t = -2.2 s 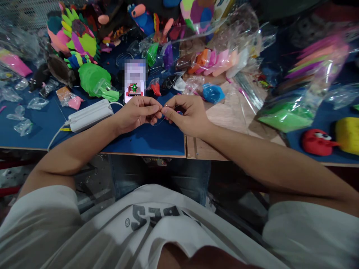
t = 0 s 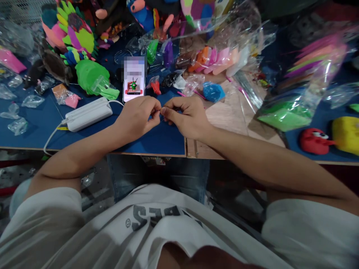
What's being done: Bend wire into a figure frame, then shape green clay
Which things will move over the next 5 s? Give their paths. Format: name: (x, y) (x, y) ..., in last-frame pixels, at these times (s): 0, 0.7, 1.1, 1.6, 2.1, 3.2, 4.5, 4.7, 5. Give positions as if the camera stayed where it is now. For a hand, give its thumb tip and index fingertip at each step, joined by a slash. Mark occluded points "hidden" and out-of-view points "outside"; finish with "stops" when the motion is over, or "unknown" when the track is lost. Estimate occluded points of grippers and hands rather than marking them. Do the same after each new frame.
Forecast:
thin silver wire: (160, 111) (166, 110) (166, 109) (163, 110) (165, 110) (163, 113) (164, 118) stops
left hand: (155, 116)/(158, 115) (174, 116)/(160, 110) (173, 110)/(161, 110) (166, 111)/(157, 112) (166, 104)/(160, 109) (164, 109)/(160, 114) (170, 124)/(160, 122) (173, 116)/(160, 119) (167, 124)/(161, 122)
right hand: (155, 110)/(168, 120) (164, 105)/(171, 116) (165, 106)/(169, 117) (157, 108)/(165, 117) (162, 107)/(172, 117) (158, 112)/(169, 122) (159, 118)/(172, 123) stops

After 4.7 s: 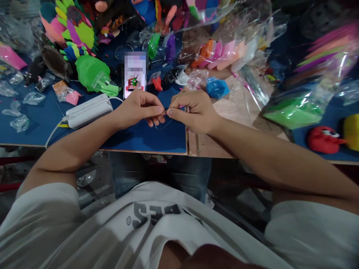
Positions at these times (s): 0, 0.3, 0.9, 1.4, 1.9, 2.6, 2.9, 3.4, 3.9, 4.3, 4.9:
thin silver wire: (166, 114) (165, 114) (164, 101) (167, 94) (168, 93) (163, 106) (163, 102) (164, 98) (165, 99) (164, 98) (165, 95)
left hand: (174, 112)/(161, 116) (168, 121)/(162, 119) (168, 102)/(158, 105) (169, 106)/(163, 95) (166, 102)/(162, 97) (163, 91)/(154, 97) (162, 89)/(152, 95) (159, 104)/(158, 106) (162, 107)/(159, 107) (162, 92)/(154, 99) (165, 92)/(155, 102)
right hand: (161, 113)/(177, 120) (159, 114)/(175, 120) (160, 112)/(165, 107) (161, 103)/(169, 107) (159, 105)/(169, 108) (160, 116)/(159, 114) (167, 117)/(158, 118) (155, 116)/(167, 117) (156, 110)/(169, 113) (160, 121)/(163, 111) (165, 107)/(165, 90)

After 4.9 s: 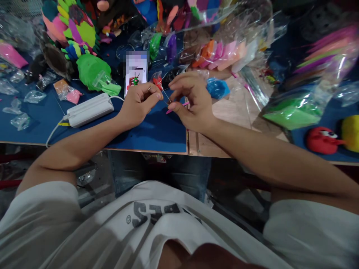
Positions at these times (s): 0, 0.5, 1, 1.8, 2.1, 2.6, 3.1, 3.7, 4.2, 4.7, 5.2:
thin silver wire: (166, 95) (163, 93) (168, 104) (167, 103) (166, 102) (165, 104) (164, 101) (165, 99) stops
left hand: (166, 92)/(156, 101) (165, 100)/(159, 107) (175, 113)/(164, 118) (176, 111)/(163, 115) (176, 106)/(161, 113) (175, 108)/(160, 112) (161, 106)/(160, 112) (169, 104)/(161, 109) (167, 102)/(161, 108) (169, 103)/(161, 108) (165, 98)/(161, 105)
right hand: (166, 106)/(166, 90) (165, 111)/(163, 102) (167, 111)/(162, 98) (169, 112)/(180, 115) (175, 111)/(179, 114) (160, 119)/(167, 110) (158, 110)/(165, 113) (158, 106)/(169, 111) (160, 103)/(169, 110) (163, 111)/(169, 104) (161, 100)/(165, 109)

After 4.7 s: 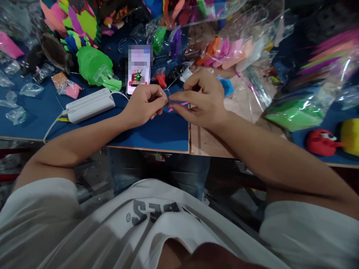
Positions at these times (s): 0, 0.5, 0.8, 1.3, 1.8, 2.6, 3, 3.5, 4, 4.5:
thin silver wire: (168, 96) (168, 94) (168, 92) (170, 94) (170, 96) (169, 89) (171, 94) (170, 93) (172, 95) (171, 101)
right hand: (166, 109)/(172, 101) (165, 97)/(168, 107) (165, 93)/(174, 92) (167, 91)/(170, 97) (166, 110)/(171, 103) (162, 96)/(172, 105) (162, 103)/(171, 107) (158, 109)/(169, 111) (169, 113)/(176, 104) (170, 106)/(173, 111)

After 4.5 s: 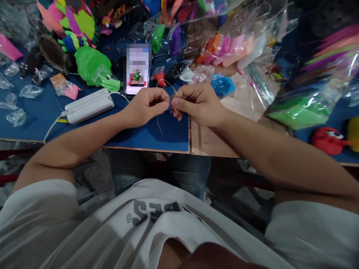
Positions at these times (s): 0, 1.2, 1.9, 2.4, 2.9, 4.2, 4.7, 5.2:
thin silver wire: (170, 101) (167, 102) (169, 101) (170, 103) (168, 101) (170, 95) (167, 95) (168, 92)
left hand: (172, 106)/(166, 109) (165, 109)/(161, 109) (176, 92)/(168, 97) (177, 95)/(167, 100) (174, 88)/(164, 95) (172, 95)/(167, 97) (168, 87)/(163, 95) (167, 86)/(161, 97)
right hand: (169, 106)/(173, 111) (161, 107)/(169, 110) (162, 113)/(173, 114) (164, 115)/(173, 116) (161, 114)/(165, 112) (166, 97)/(171, 103) (164, 100)/(166, 107) (164, 94)/(172, 96)

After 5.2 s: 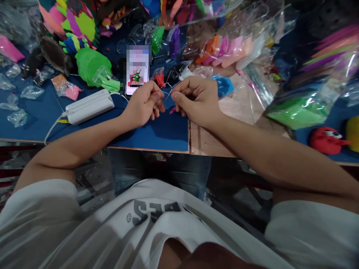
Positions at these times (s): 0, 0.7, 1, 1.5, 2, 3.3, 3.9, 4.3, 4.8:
thin silver wire: (168, 93) (166, 93) (167, 93) (166, 91) (167, 95) (169, 101) (169, 97) (168, 99) (168, 103)
left hand: (167, 87)/(161, 97) (165, 80)/(160, 97) (164, 84)/(160, 97) (166, 81)/(160, 94) (167, 81)/(161, 95) (173, 104)/(165, 109) (174, 98)/(163, 105) (176, 101)/(162, 109) (175, 108)/(164, 110)
right hand: (164, 94)/(172, 97) (158, 104)/(169, 102) (158, 104)/(168, 100) (161, 102)/(164, 100) (159, 100)/(166, 101) (163, 113)/(171, 106) (161, 107)/(170, 103) (160, 112)/(171, 108) (161, 112)/(169, 108)

